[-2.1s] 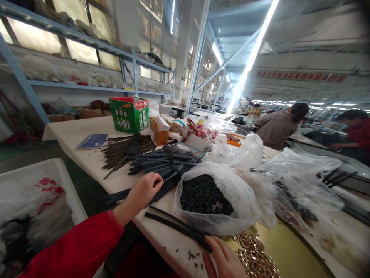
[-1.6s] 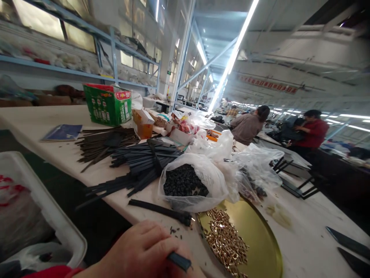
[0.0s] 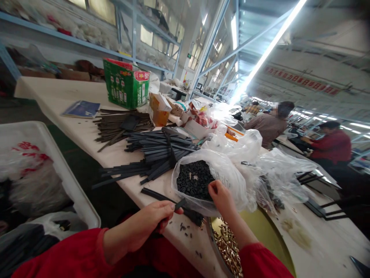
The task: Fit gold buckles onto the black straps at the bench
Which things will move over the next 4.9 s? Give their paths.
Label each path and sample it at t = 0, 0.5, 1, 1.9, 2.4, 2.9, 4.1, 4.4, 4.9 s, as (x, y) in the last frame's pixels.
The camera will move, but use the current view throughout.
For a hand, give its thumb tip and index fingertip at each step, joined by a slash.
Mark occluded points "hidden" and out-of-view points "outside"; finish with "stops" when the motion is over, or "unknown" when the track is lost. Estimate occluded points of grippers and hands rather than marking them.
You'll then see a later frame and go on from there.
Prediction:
black strap: (162, 222) (172, 219) (173, 234) (183, 228) (187, 240) (183, 247) (174, 255) (173, 254) (178, 254)
gold buckle: hidden hidden hidden hidden (230, 220) (202, 249) (202, 242) (197, 246) (188, 250)
small black keeper loop: (209, 185) (189, 205) (192, 223) hidden hidden hidden hidden hidden hidden
left hand: (178, 206)/(180, 215) (186, 214)/(182, 224) (188, 228)/(185, 237) (188, 232)/(184, 240) (191, 243)/(185, 253) (192, 244)/(186, 255) (182, 251)/(181, 264) (184, 256)/(184, 264) (190, 259)/(185, 267)
right hand: (209, 187)/(207, 187) (195, 207)/(195, 203) (196, 222)/(195, 224) (224, 228)/(221, 228) (231, 224)/(229, 225) (203, 250)/(197, 246) (205, 241)/(201, 236) (200, 243)/(196, 238) (194, 248)/(190, 244)

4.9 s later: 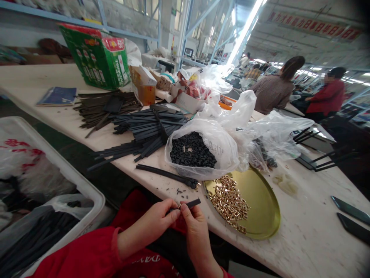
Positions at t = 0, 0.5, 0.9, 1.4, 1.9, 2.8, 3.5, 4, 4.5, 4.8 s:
black strap: (170, 210) (167, 214) (167, 212) (170, 205) (172, 184) (169, 192) (171, 202) (164, 205) (166, 216) (170, 218)
gold buckle: (179, 206) (177, 209) (177, 207) (180, 203) (179, 197) (176, 187) (178, 197) (179, 204) (189, 210) (187, 214)
small black keeper loop: hidden hidden hidden hidden (198, 161) (188, 181) (185, 193) (184, 202) (182, 212) (181, 216)
left hand: (180, 212)/(177, 218) (182, 211)/(175, 218) (182, 211)/(174, 215) (181, 205)/(174, 208) (181, 181)/(182, 186) (181, 187)/(180, 195) (180, 202)/(187, 194) (178, 206)/(175, 198) (177, 218)/(184, 217) (183, 223)/(189, 214)
right hand: (184, 204)/(182, 202) (185, 205)/(181, 207) (183, 208)/(178, 209) (184, 204)/(183, 207) (200, 161)/(199, 160) (191, 182)/(192, 181) (186, 194)/(186, 190) (182, 207)/(180, 204) (189, 205)/(194, 210) (188, 211)/(188, 216)

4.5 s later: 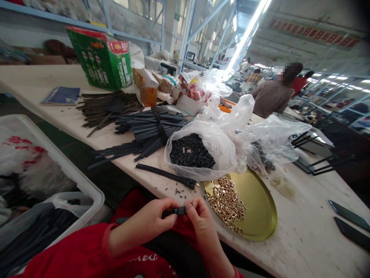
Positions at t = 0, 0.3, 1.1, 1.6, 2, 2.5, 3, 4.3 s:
black strap: (164, 214) (167, 217) (169, 240) (168, 243) (169, 242) (172, 236) (170, 238) (169, 246)
small black keeper loop: (180, 211) (179, 215) (174, 238) hidden hidden hidden hidden hidden
left hand: (175, 217)/(182, 216) (180, 221)/(187, 212) (174, 237)/(183, 229) (174, 243)/(169, 257) (172, 237)/(166, 254) (174, 229)/(169, 242) (174, 233)/(173, 241) (170, 241)/(166, 252)
right hand: (187, 204)/(191, 209) (185, 209)/(186, 215) (180, 235)/(181, 233) (179, 241)/(175, 233) (178, 238)/(175, 231) (182, 227)/(178, 222) (181, 231)/(177, 224) (178, 240)/(174, 228)

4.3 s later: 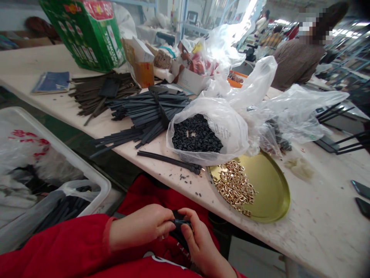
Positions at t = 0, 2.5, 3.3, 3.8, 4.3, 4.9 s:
black strap: (176, 227) (170, 161) stops
black strap: hidden (132, 195) (159, 170) (162, 173) (145, 179) (135, 192)
small black keeper loop: hidden hidden hidden (201, 139) (183, 159) (182, 180)
left hand: (175, 226)/(172, 236) (126, 165)/(127, 165) (162, 161)/(161, 161) (158, 164)/(161, 161) (148, 166)/(151, 166) (165, 186)/(172, 181)
right hand: (183, 225)/(179, 213) (171, 209)/(172, 194) (198, 138)/(196, 139) (204, 141)/(201, 138) (186, 156)/(186, 155) (184, 177)/(183, 174)

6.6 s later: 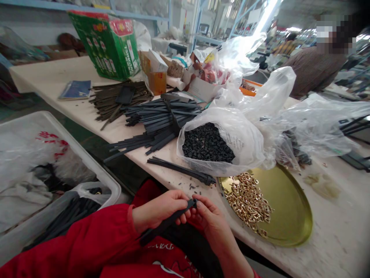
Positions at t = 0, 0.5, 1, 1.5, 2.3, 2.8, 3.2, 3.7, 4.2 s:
black strap: (168, 222) (168, 214) (165, 213) (173, 216) (180, 219) (185, 202) (185, 199) (189, 213) (189, 192)
small black keeper loop: (194, 202) (199, 200) (198, 202) (193, 203) (191, 213) hidden hidden hidden hidden
left hand: (190, 207)/(191, 209) (190, 199)/(192, 210) (189, 205)/(191, 213) (188, 206)/(187, 214) (189, 217)/(187, 222) (192, 204)/(193, 197) (200, 201)/(191, 206) (204, 218)/(194, 219) (201, 196)/(202, 198)
right hand: (197, 203)/(194, 198) (199, 197)/(198, 198) (197, 201)/(197, 201) (195, 204)/(194, 199) (193, 213)/(193, 210) (206, 202)/(205, 195) (232, 173)/(230, 171) (229, 172)/(231, 172) (204, 198)/(200, 192)

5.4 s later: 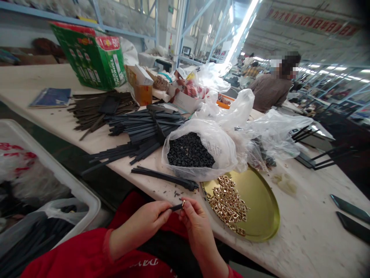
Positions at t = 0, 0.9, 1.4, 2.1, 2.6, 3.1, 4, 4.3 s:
black strap: (164, 212) (164, 217) (162, 219) (167, 192) (160, 188) (152, 206) (163, 189) (164, 198)
gold buckle: (183, 204) (174, 212) (173, 214) hidden hidden hidden hidden hidden
small black keeper loop: hidden hidden hidden (201, 158) (198, 157) (182, 185) (187, 186) (183, 194)
left hand: (173, 212)/(174, 220) (174, 211)/(170, 221) (174, 217)/(171, 224) (177, 191)/(176, 195) (175, 183)/(172, 186) (179, 184)/(175, 188) (173, 186)/(173, 189) (176, 195)/(176, 201)
right hand: (185, 203)/(183, 201) (179, 209)/(179, 211) (175, 217)/(178, 217) (201, 162)/(198, 163) (198, 161)/(199, 159) (185, 183)/(186, 186) (187, 188)/(189, 189) (185, 195)/(184, 192)

